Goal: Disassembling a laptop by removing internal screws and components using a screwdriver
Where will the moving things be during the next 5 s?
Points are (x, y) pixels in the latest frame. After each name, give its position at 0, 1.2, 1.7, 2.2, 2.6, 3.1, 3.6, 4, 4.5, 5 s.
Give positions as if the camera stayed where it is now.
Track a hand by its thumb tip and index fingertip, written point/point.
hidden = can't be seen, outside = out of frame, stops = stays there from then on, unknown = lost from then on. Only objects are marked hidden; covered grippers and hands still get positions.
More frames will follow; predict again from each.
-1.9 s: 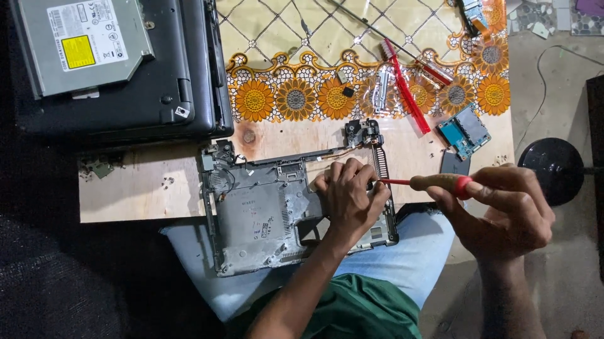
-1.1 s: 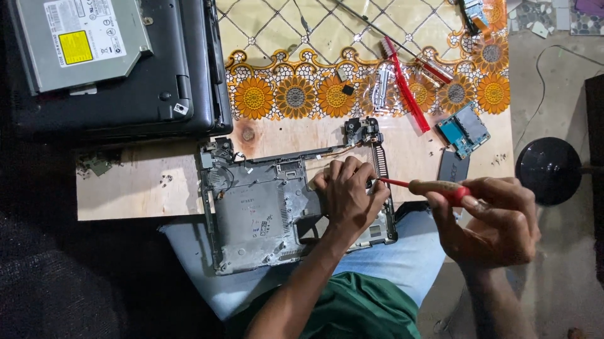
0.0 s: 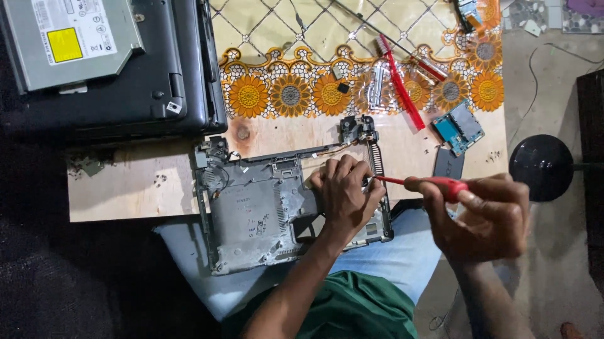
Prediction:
right hand: (430, 182)/(462, 197) (422, 185)/(476, 192) (423, 185)/(451, 182) (428, 201)/(460, 195) (418, 175)/(461, 190) (421, 187)/(453, 193) (431, 190)/(450, 191) (412, 171)/(454, 177) (436, 195)/(473, 194) (433, 209)/(465, 185)

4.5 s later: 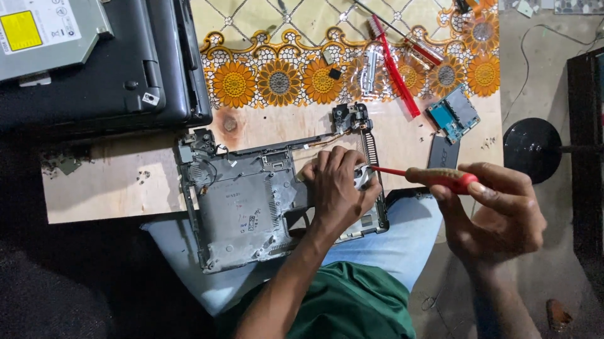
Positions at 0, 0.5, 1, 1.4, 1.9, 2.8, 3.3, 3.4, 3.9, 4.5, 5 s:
red and tan screwdriver: (422, 176) (418, 171) (423, 168) (437, 177) (458, 189) (469, 193) (490, 183) (488, 178) (486, 173) (489, 170) (493, 153)
gray laptop bottom chassis: (283, 196) (287, 196) (288, 197) (297, 200) (309, 192) (312, 194) (328, 175) (327, 171) (323, 172) (322, 169) (319, 160)
left hand: (373, 178)/(364, 165) (373, 176)/(369, 170) (376, 178)/(373, 171) (383, 190)/(380, 165) (314, 148)/(323, 138) (316, 148)/(315, 145) (339, 131)/(337, 131) (339, 125)/(337, 128) (335, 121)/(334, 126) (331, 116)/(334, 121) (332, 109)/(333, 101)
right hand: (439, 189)/(479, 188) (436, 204)/(471, 179) (454, 189)/(456, 171) (449, 188)/(471, 187) (461, 200)/(487, 202) (462, 207)/(488, 206) (477, 190)/(507, 193) (476, 185)/(504, 187) (480, 187)/(527, 172) (476, 179)/(526, 163) (499, 150)/(532, 129)

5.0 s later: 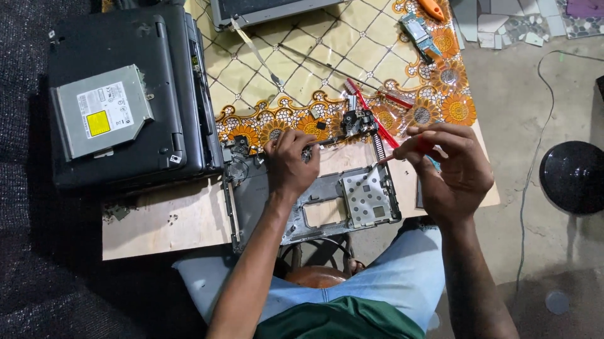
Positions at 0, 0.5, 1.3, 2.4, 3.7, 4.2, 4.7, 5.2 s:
red and tan screwdriver: (403, 153) (398, 148) (385, 145) (400, 156) (415, 220) (413, 238) (413, 243) (415, 244)
left hand: (315, 146)/(315, 140) (370, 170)/(369, 160) (368, 170)/(370, 160) (367, 168)/(365, 164) (382, 157)/(380, 155) (383, 152)/(382, 147) (381, 158)/(379, 154) (347, 181)/(346, 175)
right hand: (406, 150)/(423, 132) (398, 141)/(416, 137) (391, 141)/(393, 139) (402, 149)/(407, 147) (400, 208)/(402, 203) (404, 208)/(403, 206) (402, 206)/(401, 205) (398, 208)/(395, 205)

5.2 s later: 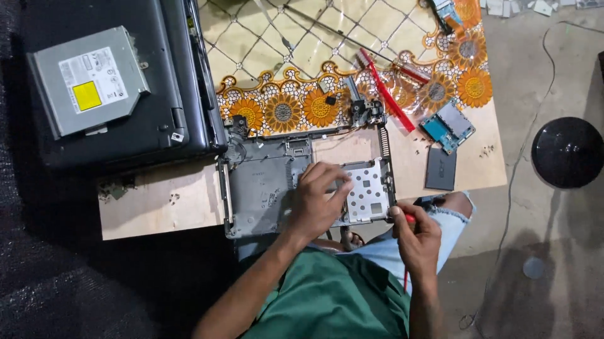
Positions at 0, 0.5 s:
red and tan screwdriver: (408, 250) (451, 288)
left hand: (348, 186)/(348, 181) (336, 197)/(337, 194)
right hand: (395, 211)/(393, 206) (446, 250)/(451, 244)

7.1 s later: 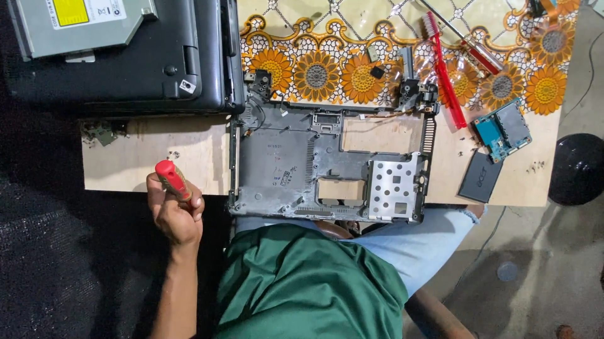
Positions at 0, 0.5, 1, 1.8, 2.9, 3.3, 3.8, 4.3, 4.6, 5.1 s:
red and tan screwdriver: (176, 184) (175, 184) (176, 192) (397, 242) (464, 267) (460, 268) (454, 269) (448, 267) (458, 271) (451, 245)
left hand: (183, 189)/(171, 178) (180, 189)/(169, 178) (178, 196)/(171, 186) (375, 228)/(377, 224) (363, 215)/(363, 206) (363, 216)/(364, 206) (360, 214)/(360, 204) (359, 214)/(360, 203) (370, 221)/(371, 211) (367, 208)/(373, 205)

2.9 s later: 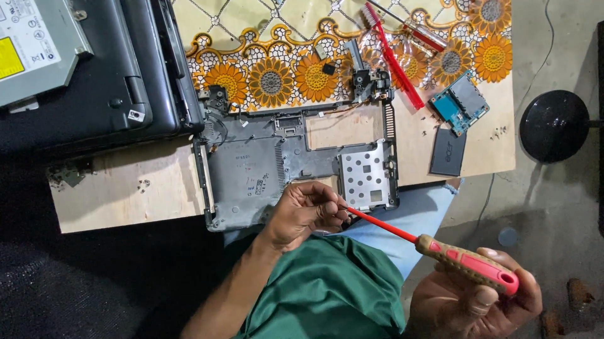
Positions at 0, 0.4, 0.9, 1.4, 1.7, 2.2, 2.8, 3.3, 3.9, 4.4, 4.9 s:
red and tan screwdriver: (429, 247) (424, 248) (419, 250) (414, 249) (423, 251) (412, 227) (448, 241) (366, 233) (365, 222) (388, 239) (374, 251)
left hand: (333, 208)/(332, 200) (333, 210)/(332, 200) (329, 208)/(328, 198) (329, 208)/(328, 197) (340, 214)/(340, 204) (337, 201)/(343, 197) (330, 198)/(331, 191) (297, 191)/(295, 184) (316, 193)/(319, 187) (349, 212)/(355, 208) (341, 230)/(345, 230)
right hand: (492, 292)/(518, 266) (484, 286)/(506, 265) (476, 292)/(502, 271) (468, 292)/(505, 278) (424, 265)/(520, 288) (414, 236)/(489, 253) (454, 241)/(542, 229) (339, 227)/(335, 212) (346, 214)/(345, 200) (366, 224)/(370, 216) (349, 240)/(348, 228)

